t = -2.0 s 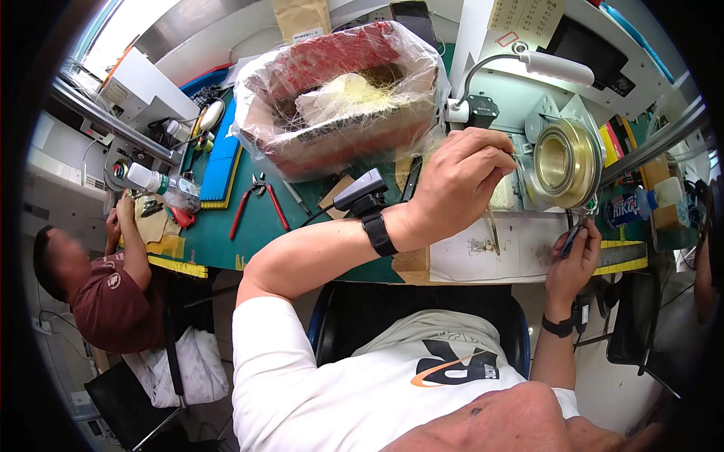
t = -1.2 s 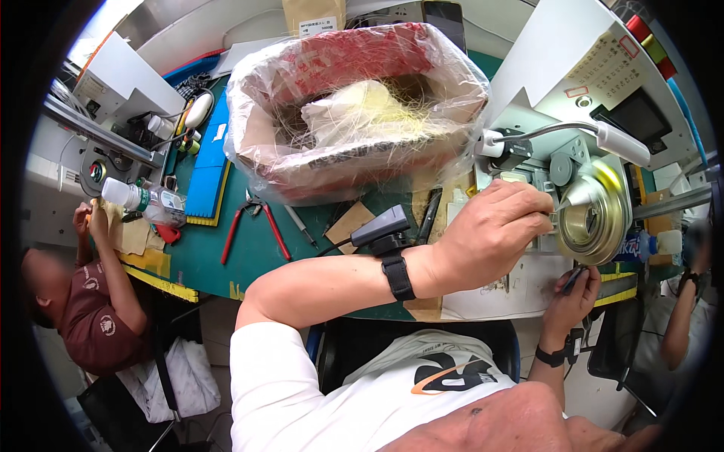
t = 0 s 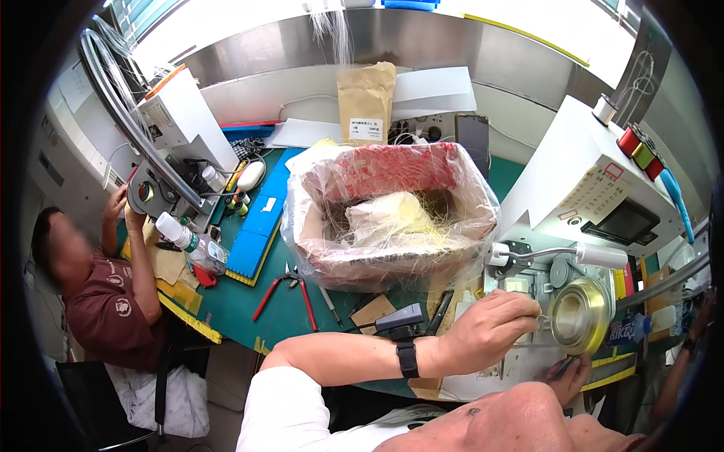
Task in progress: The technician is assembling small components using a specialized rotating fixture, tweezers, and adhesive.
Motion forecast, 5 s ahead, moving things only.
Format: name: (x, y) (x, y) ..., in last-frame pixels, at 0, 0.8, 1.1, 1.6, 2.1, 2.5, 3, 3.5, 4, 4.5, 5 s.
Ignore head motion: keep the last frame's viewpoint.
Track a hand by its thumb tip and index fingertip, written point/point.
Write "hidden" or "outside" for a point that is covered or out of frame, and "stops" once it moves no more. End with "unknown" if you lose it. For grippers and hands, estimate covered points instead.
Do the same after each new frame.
blue-grey thread snips: (560, 368) (560, 364) (556, 365) (568, 356) (559, 384) (537, 380) (533, 345) (533, 330) (552, 365) (563, 385) (563, 385)
left hand: (520, 334)/(534, 324) (521, 329)/(531, 322) (523, 325)/(531, 320) (511, 302)/(518, 304) (517, 293)/(519, 291) (512, 289)/(519, 284) (516, 294)/(513, 295) (513, 293)/(513, 296) (438, 227)/(432, 213) (477, 279)/(481, 288) (483, 282)/(482, 298)
right hand: (580, 359)/(575, 353) (579, 356)/(576, 349) (574, 355)/(571, 347) (562, 345)/(558, 340) (563, 373)/(536, 368) (541, 346)/(508, 357) (531, 312)/(509, 329) (527, 302)/(510, 321) (549, 357)/(558, 349) (521, 327)/(514, 297) (527, 286)/(520, 288)

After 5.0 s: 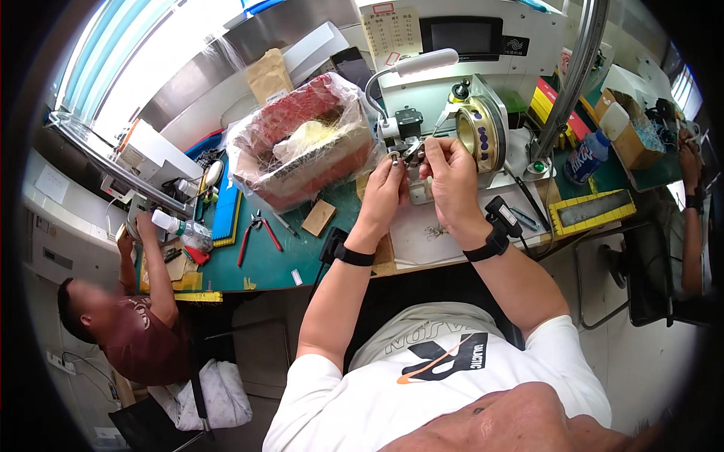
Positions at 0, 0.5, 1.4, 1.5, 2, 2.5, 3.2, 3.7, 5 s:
small white glue bottle: (614, 122) (614, 122) (614, 122) (614, 122) (614, 122) (640, 152) (517, 196) (531, 196) (612, 122)
thin clear line: (422, 145) (424, 151) (456, 192) stops
left hand: (398, 159)/(407, 174) (387, 159)/(397, 178) (453, 195)/(449, 190) (450, 194)/(446, 188) stops
right hand: (426, 139)/(425, 146) (429, 140)/(430, 147) (461, 186)/(458, 192) (458, 185)/(457, 190) (595, 138)/(602, 140) (647, 154)/(639, 140) (501, 198)/(520, 183) (523, 194)/(537, 182) (546, 197)/(533, 190)

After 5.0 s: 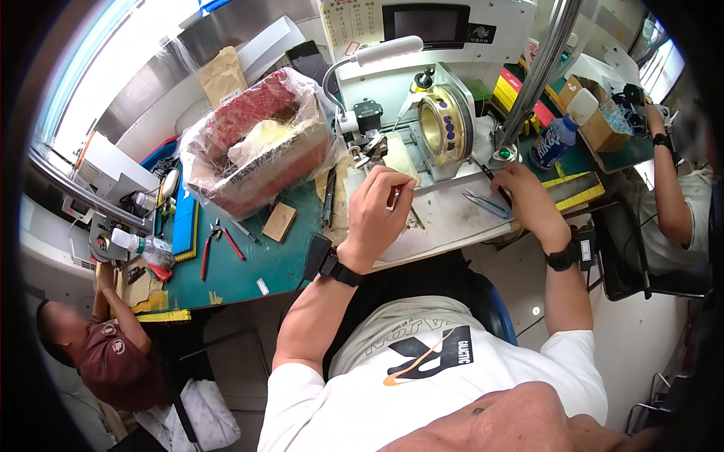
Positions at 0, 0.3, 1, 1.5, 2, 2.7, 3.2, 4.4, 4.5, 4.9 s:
black-handled knife: (493, 181) (501, 194) (505, 172) (478, 175) (455, 179) (454, 175) (480, 183) (497, 188) (485, 157) (485, 157)
thin clear line: (417, 181) (416, 181) (415, 177) (415, 177) (417, 179) (418, 177) (417, 179) (447, 157) (451, 161) (461, 172)
left hand: (411, 184)/(407, 184) (410, 183)/(406, 181) (408, 182)/(409, 176) (410, 184)/(412, 177) (410, 185)/(415, 178) (411, 185)/(416, 178) (410, 184)/(414, 179) (434, 180)/(443, 166) (473, 251)/(489, 250) (521, 292)/(537, 288)
right hand: (513, 183)/(499, 178) (505, 188)/(499, 181) (502, 164)/(499, 163) (453, 172)/(463, 168) (435, 177)/(445, 173) (430, 175)/(439, 171) (468, 176)/(471, 176) (488, 148)/(491, 143) (489, 155)/(493, 150) (485, 186)/(490, 180)

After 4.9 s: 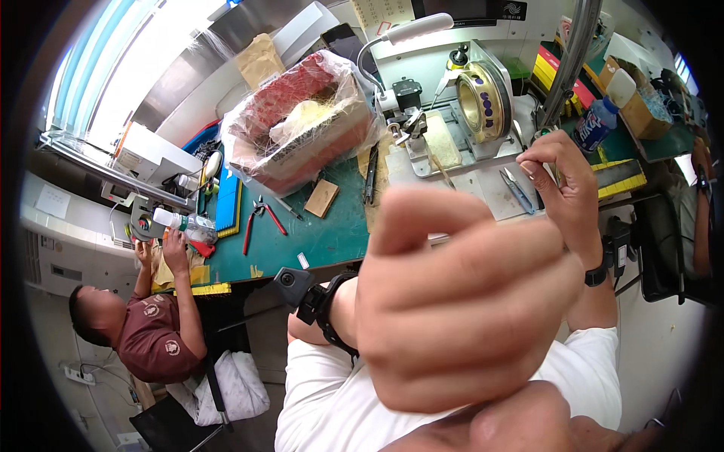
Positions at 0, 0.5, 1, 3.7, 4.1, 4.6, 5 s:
thin clear line: (498, 148) (509, 161) (489, 158) (351, 146) (466, 174) (479, 182) (491, 185)
left hand: (547, 269)/(562, 266) (500, 167)/(500, 156) (478, 167)/(479, 162) (345, 144)/(341, 148) (452, 176)/(444, 173) (468, 186)/(464, 178) (481, 189)/(479, 182)
right hand: (523, 163)/(527, 158) (515, 163)/(516, 162) (564, 112)/(567, 114) outside (485, 185)/(491, 177) (492, 190)/(499, 181) (499, 196)/(508, 189)

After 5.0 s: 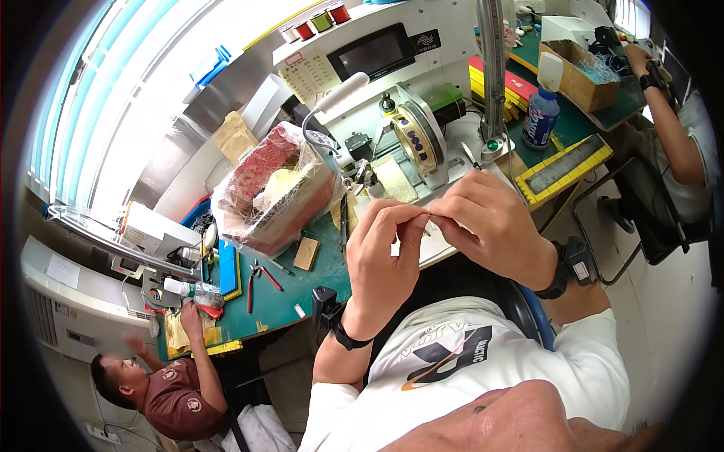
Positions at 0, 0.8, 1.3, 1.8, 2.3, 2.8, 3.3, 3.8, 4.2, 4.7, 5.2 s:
thin clear line: (429, 212) (562, 198) hidden hidden hidden hidden hidden hidden hidden hidden hidden
left hand: (423, 218)/(418, 213) (512, 250)/(517, 245) (507, 250)/(511, 245) (497, 256)/(500, 245) (410, 231)/(410, 225) (425, 223)/(431, 218) (441, 217)/(441, 209) (369, 157)/(365, 159) (363, 156)/(359, 155) (365, 159)/(358, 159) (331, 163)/(331, 167)
right hand: (440, 220)/(442, 212) (608, 168)/(604, 162) (592, 173)/(593, 170) (593, 176)/(596, 161) (456, 237)/(446, 219) (447, 242)/(436, 231) (449, 209)/(450, 214) (388, 196)/(394, 203) (374, 157)/(374, 168) stops

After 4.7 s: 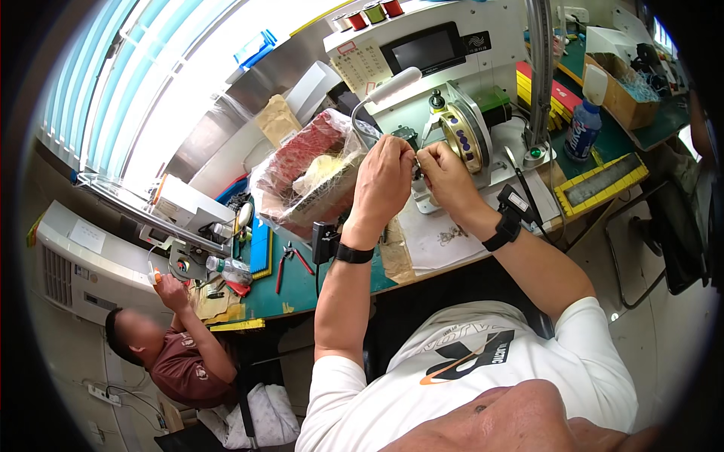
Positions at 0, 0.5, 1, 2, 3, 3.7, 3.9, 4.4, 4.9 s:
left hand: (411, 153)/(405, 152) (377, 153)/(376, 157) (392, 174)/(401, 186) (400, 176)/(411, 186) (400, 176)/(405, 179) (402, 173)/(405, 179) (378, 178)/(381, 182) (485, 219)/(487, 200) (463, 286)/(461, 284)
right hand: (418, 152)/(418, 161) (417, 152)/(420, 160) (422, 151)/(428, 157) (421, 153)/(424, 158) (425, 184)/(426, 190) (544, 76)/(545, 81) (542, 105)/(543, 108) (478, 250)/(473, 228) (602, 198)/(612, 190)

